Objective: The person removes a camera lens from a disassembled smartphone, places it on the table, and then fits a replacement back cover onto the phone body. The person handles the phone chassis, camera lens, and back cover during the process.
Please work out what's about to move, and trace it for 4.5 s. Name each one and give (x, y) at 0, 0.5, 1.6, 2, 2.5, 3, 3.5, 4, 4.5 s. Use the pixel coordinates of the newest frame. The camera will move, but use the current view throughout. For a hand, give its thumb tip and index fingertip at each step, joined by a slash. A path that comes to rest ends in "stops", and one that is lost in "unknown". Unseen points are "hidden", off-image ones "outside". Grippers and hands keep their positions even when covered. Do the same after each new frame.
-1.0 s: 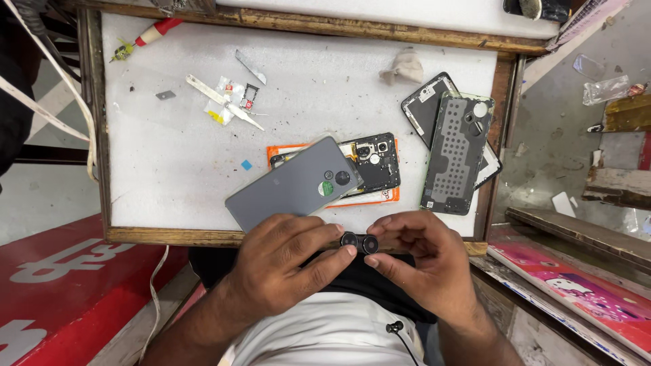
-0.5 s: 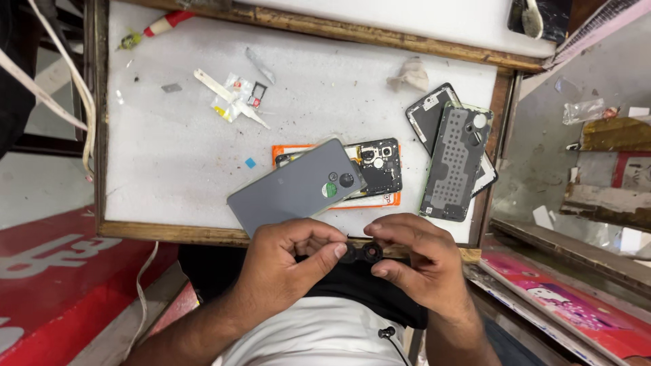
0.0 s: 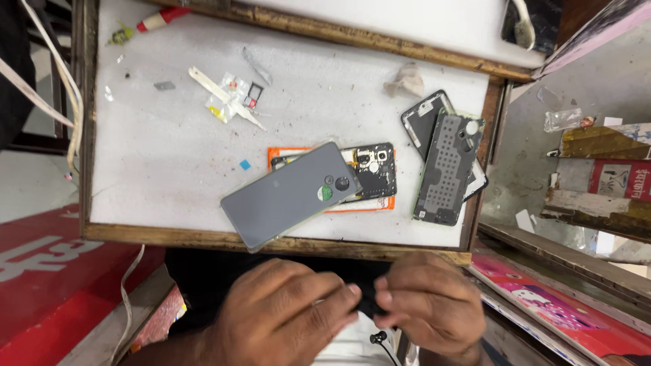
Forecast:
black dual camera lens piece: (367, 301) (294, 201) (336, 218) (343, 215) (343, 209) (348, 212) (349, 207) (364, 214) (380, 220)
green back cover with plain grey inside: (290, 194) (290, 194) (301, 202) (300, 200) (296, 198) (294, 198) (297, 198) (322, 207) (347, 216)
left hand: (345, 309)/(349, 283) (296, 218)/(284, 194) (335, 238)/(322, 209) (341, 242)/(330, 205) (339, 240)/(330, 202) (332, 230)/(329, 202) (323, 230)/(328, 209) (331, 248)/(331, 212) (339, 244)/(354, 221)
right hand: (372, 320)/(385, 284) (366, 202)/(378, 161) (367, 203)/(363, 198) (365, 213)/(357, 206) (386, 210)/(366, 206) (376, 211)/(369, 203) (369, 206)/(366, 200) (380, 214)/(385, 208) (382, 220)/(391, 211)

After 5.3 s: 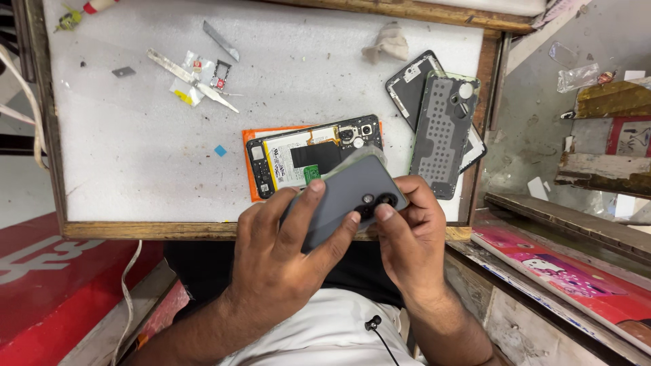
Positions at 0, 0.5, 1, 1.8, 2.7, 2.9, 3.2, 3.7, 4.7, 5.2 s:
black dual camera lens piece: (376, 206) (344, 197) (304, 184) (356, 196) (345, 195) (351, 192) (345, 195) (350, 197) (335, 191) (336, 190)
green back cover with plain grey inside: (341, 203) (322, 212) (311, 228) (322, 216) (319, 213) (318, 215) (315, 214) (326, 221) (319, 214) (309, 219)
small white tissue: hidden hidden hidden hidden (359, 316) (339, 325) (307, 338) (319, 233) (342, 213) (322, 209)
left hand: (338, 240)/(352, 218) (303, 257)/(323, 194) (250, 232)/(326, 191) (307, 241)/(288, 196) (334, 308)/(322, 295) outside/(333, 365) (317, 351)/(301, 344) (303, 242)/(307, 226) (329, 220)/(323, 206) (171, 96)/(167, 88)
right hand: (383, 206)/(384, 193) (387, 206)/(376, 185) (375, 214)/(381, 189) (376, 203)/(378, 167) (363, 199)/(358, 170) (366, 197)/(360, 169) (362, 199)/(357, 170) (366, 204)/(365, 183) (349, 219)/(343, 198) (342, 213)/(346, 210)

